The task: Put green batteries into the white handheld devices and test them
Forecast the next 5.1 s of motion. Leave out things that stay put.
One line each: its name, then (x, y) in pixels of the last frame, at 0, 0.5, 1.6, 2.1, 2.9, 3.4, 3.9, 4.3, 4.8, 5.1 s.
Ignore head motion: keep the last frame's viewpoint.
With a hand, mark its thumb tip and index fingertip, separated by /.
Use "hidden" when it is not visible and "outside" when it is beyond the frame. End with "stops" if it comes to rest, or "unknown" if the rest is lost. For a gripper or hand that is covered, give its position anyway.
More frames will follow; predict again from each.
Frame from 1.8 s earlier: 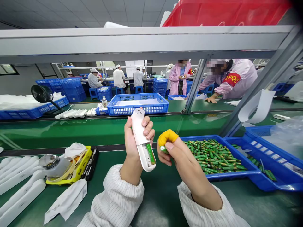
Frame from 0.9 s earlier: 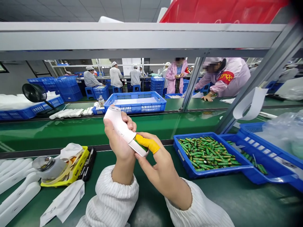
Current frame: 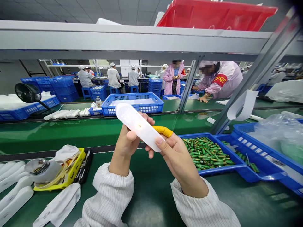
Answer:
white handheld device: (140, 127) (140, 129) hidden (128, 130) (112, 135) stops
white handheld device: (212, 121) (212, 121) (212, 121) (212, 121) (212, 121) (212, 121) (212, 121) (212, 121) (212, 121) (202, 124)
green battery: hidden hidden hidden hidden hidden (188, 125) (198, 123) (198, 125) (203, 123) (201, 124)
right hand: (155, 135)/(149, 130) (150, 137)/(144, 133) (183, 149)/(181, 142) (182, 148)/(181, 147) (180, 144)/(181, 144) (184, 128)/(187, 129) (197, 121)/(198, 124) (197, 121)/(198, 123) (197, 122)/(199, 123) (195, 125)/(197, 123)

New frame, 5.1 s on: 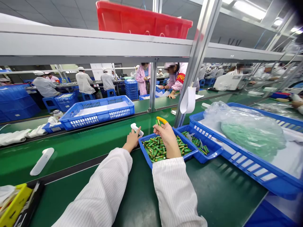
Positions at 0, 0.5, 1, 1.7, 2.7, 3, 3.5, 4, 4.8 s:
white handheld device: (137, 129) (132, 133) (86, 153) (40, 160) (96, 142) (103, 142) (113, 129) (118, 127) (96, 145)
green battery: (159, 122) (150, 123) (138, 119) (128, 131) hidden hidden hidden hidden hidden
left hand: (141, 136)/(139, 130) (133, 132)/(132, 132) (117, 135)/(120, 133) (72, 136)/(96, 127) (42, 145)/(74, 122) (44, 145)/(82, 121) (89, 138)/(100, 129) (100, 130)/(106, 125) (106, 144)/(105, 137)
right hand: (153, 125)/(157, 122) (151, 122)/(151, 124) (140, 122)/(142, 119) (122, 127)/(131, 128) (83, 159)/(93, 162) (79, 161)/(94, 167) (108, 136)/(113, 143) (121, 130)/(123, 132) (132, 129)/(137, 129)

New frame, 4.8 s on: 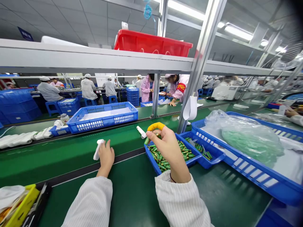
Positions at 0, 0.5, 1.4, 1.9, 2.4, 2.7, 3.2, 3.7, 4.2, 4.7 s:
white handheld device: (98, 149) outside stops
white handheld device: (141, 132) (141, 132) (94, 155) (5, 177) (0, 178) hidden (34, 155) (40, 157) (40, 167) (48, 161)
green battery: hidden hidden (115, 152) (94, 176) (96, 170) hidden hidden hidden hidden hidden
green battery: hidden (157, 136) (136, 160) (109, 179) (111, 166) (104, 161) hidden hidden hidden hidden
right hand: (145, 131)/(149, 132) (149, 134)/(151, 135) (117, 164)/(118, 163) (84, 186)/(95, 177) (112, 153)/(107, 156) (101, 162)/(103, 158) (112, 152)/(111, 144) (108, 152)/(108, 147) (104, 159)/(106, 164) (106, 157)/(113, 164)

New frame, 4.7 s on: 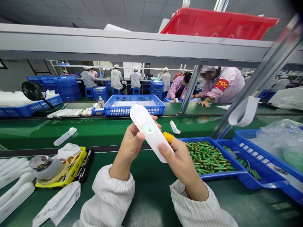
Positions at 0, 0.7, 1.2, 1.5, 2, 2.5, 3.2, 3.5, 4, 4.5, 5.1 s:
white handheld device: (151, 133) (136, 135) (130, 131) (131, 135) stops
white handheld device: (175, 127) (175, 127) (175, 127) (175, 127) (168, 126) (213, 131) (131, 137) (126, 139) (118, 137) (123, 137) (123, 136)
green battery: hidden hidden hidden hidden hidden (189, 127) (149, 158) (156, 149) (143, 154) (143, 149) (141, 147)
green battery: hidden hidden hidden hidden hidden hidden (159, 163) (170, 150) (161, 151) (152, 151) (147, 151)
left hand: (141, 133)/(156, 119) (136, 128)/(137, 131) (129, 133)/(128, 130) (138, 133)/(141, 128) (159, 135)/(157, 131) (146, 120)/(142, 114) (119, 114)/(129, 116) (122, 116)/(131, 118) (113, 116)/(123, 113) stops
right hand: (157, 143)/(156, 150) (188, 145)/(187, 145) (184, 156)/(184, 149) (183, 152)/(184, 151) (184, 146)/(185, 146) (195, 126)/(190, 128) (151, 162)/(158, 171) (156, 149)/(156, 147) (140, 168)/(147, 159) (144, 154)/(146, 149) (151, 154)/(141, 148)

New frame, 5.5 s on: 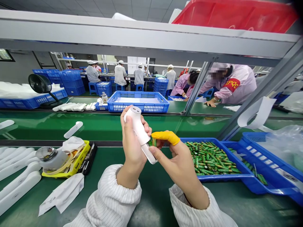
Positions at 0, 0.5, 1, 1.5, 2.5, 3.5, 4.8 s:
white handheld device: (141, 134) hidden hidden (158, 129) (142, 128) (102, 131) (102, 131)
left hand: (129, 112)/(132, 109) (127, 109)/(132, 107) (150, 121)/(158, 110) (145, 129)/(159, 121) (142, 126)/(140, 125) (143, 133)/(143, 134) (143, 133)/(143, 134)
right hand: (151, 145)/(151, 138) (158, 142)/(153, 130) (166, 138)/(160, 129) (162, 141)/(154, 145) (188, 148)/(189, 146) (185, 155)/(185, 151) (187, 134)/(191, 137)

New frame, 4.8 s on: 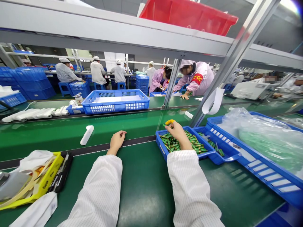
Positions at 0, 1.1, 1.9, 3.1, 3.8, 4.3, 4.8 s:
white handheld device: (189, 115) (189, 115) (189, 115) (189, 115) (189, 115) (189, 115) (174, 117)
left hand: (126, 132)/(125, 133) (125, 133)/(126, 134) (125, 134)/(126, 134) (124, 133)/(126, 134) (124, 134)/(126, 134) (148, 132)/(149, 129) (157, 130)/(156, 126)
right hand: (165, 126)/(169, 128) (164, 136)/(162, 135) (166, 137)/(161, 134) (164, 137)/(162, 135) (168, 130)/(166, 130) (189, 117)/(188, 121) (197, 114)/(192, 118)

